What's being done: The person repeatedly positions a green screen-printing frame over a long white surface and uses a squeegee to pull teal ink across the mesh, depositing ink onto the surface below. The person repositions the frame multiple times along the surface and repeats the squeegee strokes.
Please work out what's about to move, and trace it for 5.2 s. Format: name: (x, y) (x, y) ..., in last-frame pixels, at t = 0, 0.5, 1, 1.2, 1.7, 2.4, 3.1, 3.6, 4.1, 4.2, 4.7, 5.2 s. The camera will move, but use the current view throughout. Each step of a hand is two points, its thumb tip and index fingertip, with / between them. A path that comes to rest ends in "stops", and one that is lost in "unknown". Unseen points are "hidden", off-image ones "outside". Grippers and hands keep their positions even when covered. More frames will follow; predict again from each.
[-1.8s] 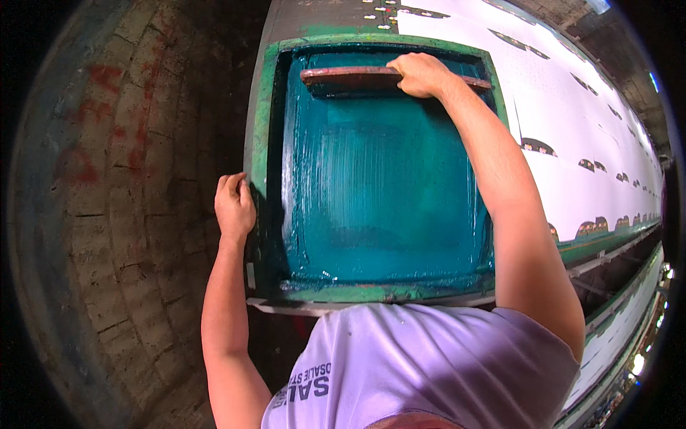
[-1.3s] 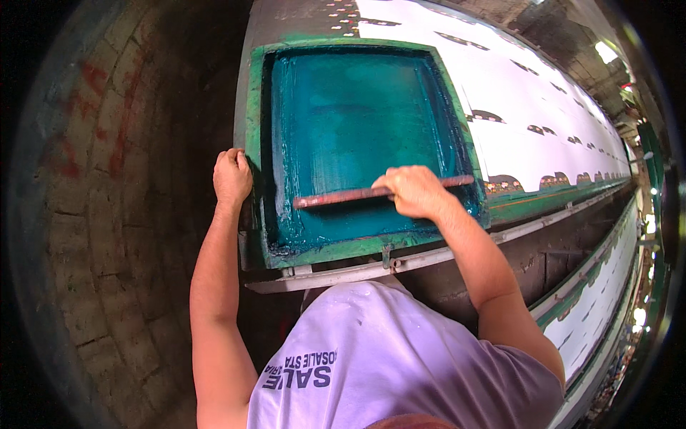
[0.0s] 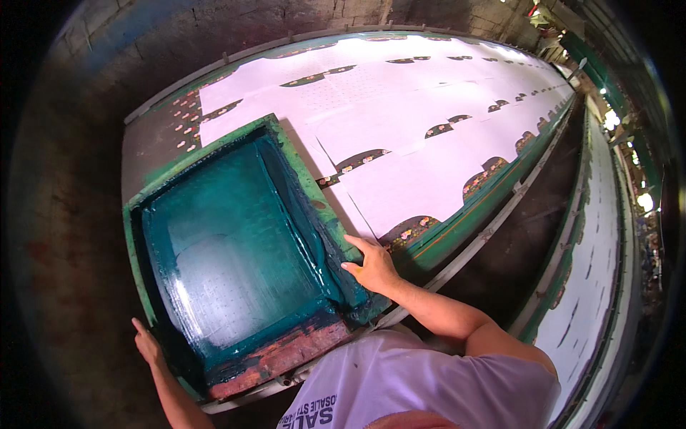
green screen-printing frame: (238, 252) (234, 247) (305, 198) (347, 178) (392, 158) (393, 161) (404, 170) stops
reddish wooden squeegee: (281, 359) (279, 359) (372, 298) (419, 260) (465, 231) (472, 224) (468, 212) (460, 212) (393, 124) (384, 111) (376, 95) (419, 143)
left hand: (133, 316)/(152, 335) (131, 319)/(149, 339) (151, 275)/(180, 283) (196, 249)/(224, 253) (297, 229)/(310, 234) (317, 222)/(320, 231) (348, 203)/(332, 211) (354, 204)/(338, 209) (347, 215)/(331, 223) (346, 217)/(330, 226) (348, 221)/(335, 232) (346, 210)/(335, 220)
right hand: (345, 264)/(348, 236) (344, 253)/(341, 232) (424, 188)/(420, 175) (450, 174)/(448, 165) (479, 168)/(478, 159) (487, 173)/(487, 164) (473, 210)/(461, 210) (463, 208)/(451, 203) (394, 123)/(382, 121) (385, 112)/(373, 109) (380, 94)/(364, 92) (423, 144)/(410, 146)

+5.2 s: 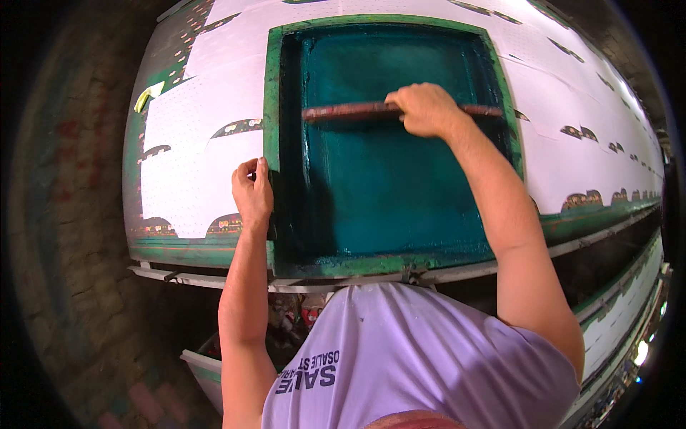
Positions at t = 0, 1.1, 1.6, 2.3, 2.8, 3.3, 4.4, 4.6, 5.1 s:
green screen-printing frame: (388, 139) (388, 139) (388, 139) (388, 139) (389, 127) (397, 129) (540, 127) (552, 130) (559, 136)
reddish wooden squeegee: (405, 110) (411, 256) (411, 256) (411, 256) (412, 256) (417, 256) (575, 230) (583, 229) (588, 226)
left hand: (262, 159)/(258, 163) (238, 155)/(240, 163) (228, 158)/(225, 167) (233, 156)/(236, 183) (230, 158)/(236, 184) (235, 156)/(241, 182) (455, 116)/(459, 134) (489, 128)/(490, 146) (513, 142)/(512, 157)
right hand: (410, 114)/(393, 109) (447, 274)/(448, 259) (508, 221)/(511, 210) (502, 199)/(517, 176) (501, 207)/(516, 185) (502, 205)/(514, 183) (592, 189)/(594, 177) (598, 193)/(600, 182) (600, 195)/(602, 185)

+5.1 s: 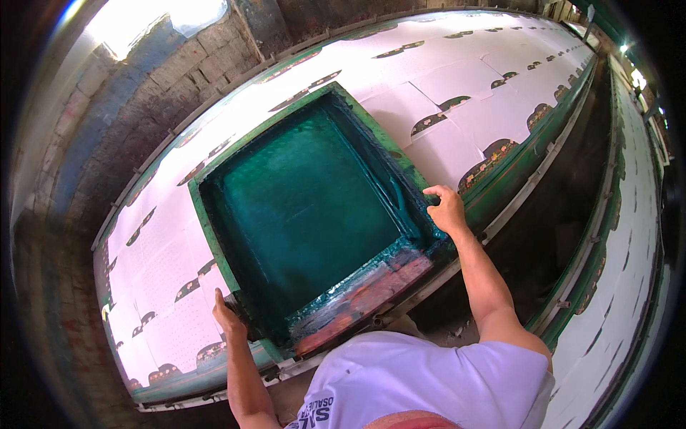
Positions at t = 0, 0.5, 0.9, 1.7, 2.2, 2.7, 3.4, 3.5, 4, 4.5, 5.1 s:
green screen-printing frame: (313, 209) (316, 221) stops
reddish wooden squeegee: (362, 300) (359, 309) (350, 288) (303, 229) (267, 159) (275, 148) (335, 250) (346, 268) (361, 300) (359, 302) (366, 308)
left hand: (216, 289)/(232, 296) (225, 288)/(241, 302) (235, 279)/(235, 282) (235, 285)/(235, 286) (229, 297)/(228, 302) (229, 298)/(231, 303) (232, 282)/(234, 285) (232, 282)/(234, 285) (227, 284)/(230, 285) (219, 295)/(222, 301) (222, 293)/(232, 306)
right hand: (431, 206)/(426, 192) (383, 306)/(367, 300) (358, 285)/(343, 286) (309, 224)/(295, 223) (273, 157)/(261, 158) (280, 145)/(267, 147) (338, 251)/(324, 252) (349, 270)/(335, 271) (364, 319)/(351, 300) (432, 219)/(427, 201) (425, 208)/(422, 181)

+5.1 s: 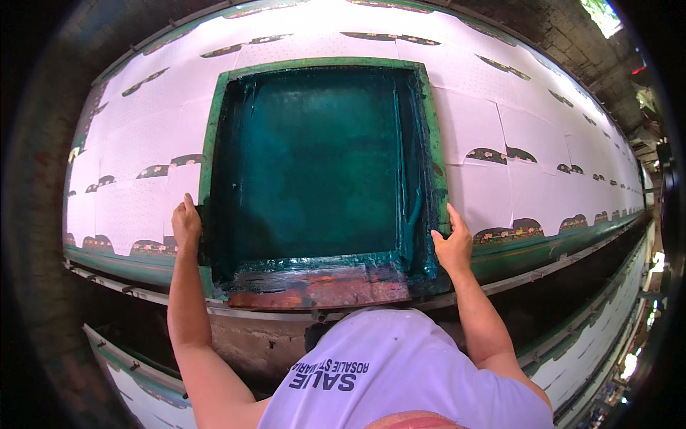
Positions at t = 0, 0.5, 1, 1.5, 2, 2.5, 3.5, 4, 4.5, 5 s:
green screen-printing frame: (322, 177) (327, 171) (395, 163) (493, 168) (515, 174) (515, 174) (505, 179) stops
reddish wooden squeegee: (319, 291) (320, 289) (405, 280) (509, 263) (530, 259) (535, 259) (531, 249) (532, 255) (527, 190) (519, 111)
left hand: (186, 192)/(191, 207) (187, 184)/(190, 205) (216, 159)/(222, 194) (379, 157)/(388, 188) (437, 168)/(442, 191) (443, 170)/(446, 195) (442, 176)/(429, 194) (461, 178)/(443, 177) (457, 182)/(442, 183) (451, 188)/(437, 192)
right hand: (434, 232)/(449, 206) (433, 227)/(442, 207) (502, 208)/(504, 196) (549, 214)/(551, 204) (562, 217)/(563, 209) (561, 214)/(561, 206) (546, 252)/(541, 244) (537, 256)/(531, 249) (527, 187)/(518, 180) (508, 107)/(497, 100)

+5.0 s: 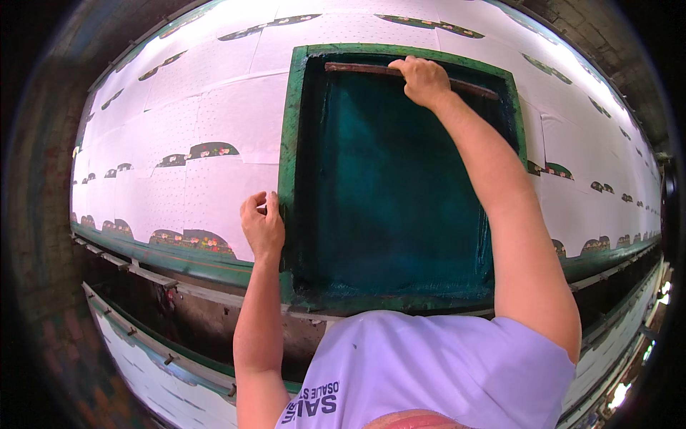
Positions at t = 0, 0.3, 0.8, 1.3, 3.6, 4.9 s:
green screen-printing frame: (402, 174) (402, 174) (402, 174) (402, 174) (413, 174) (545, 175)
reddish wooden squeegee: (413, 75) (412, 67) (421, 68) (425, 180) (404, 295) (552, 271)
left hand: (269, 195)/(264, 197) (268, 200)/(263, 202) (268, 199)/(263, 202) (278, 185)/(275, 188) (245, 192)/(245, 208) (453, 171)/(458, 195)
right hand: (409, 73)/(391, 65) (414, 65)/(394, 57) (418, 69)/(399, 58) (427, 182)/(407, 171) (497, 245)/(515, 225) (585, 226)/(588, 219)

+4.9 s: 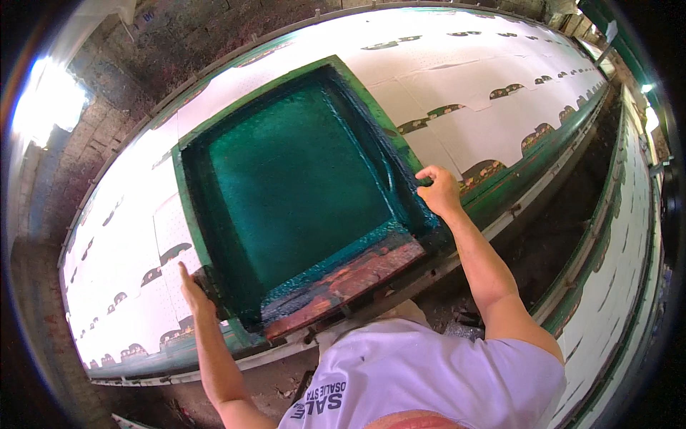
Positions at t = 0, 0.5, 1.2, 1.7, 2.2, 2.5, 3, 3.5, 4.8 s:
green screen-printing frame: (300, 191) (352, 171) (361, 175) stops
reddish wooden squeegee: (345, 285) (409, 259) (417, 258) (412, 232) (412, 246) (377, 186) (331, 112) (329, 99) (416, 236)
left hand: (177, 262)/(204, 271) (235, 245)/(257, 257) (253, 234)/(276, 249) (271, 224)/(273, 234) (280, 222)/(276, 227) (278, 227)/(268, 230) (272, 240)/(262, 244) (271, 246)/(261, 251) (279, 224)/(269, 227)
right hand: (420, 190)/(420, 179) (467, 177)/(467, 167) (446, 251)/(437, 234) (417, 234)/(401, 232) (417, 241)/(399, 237) (380, 185)/(364, 182) (330, 112)/(317, 112) (330, 98)/(315, 98) (414, 242)/(399, 237)

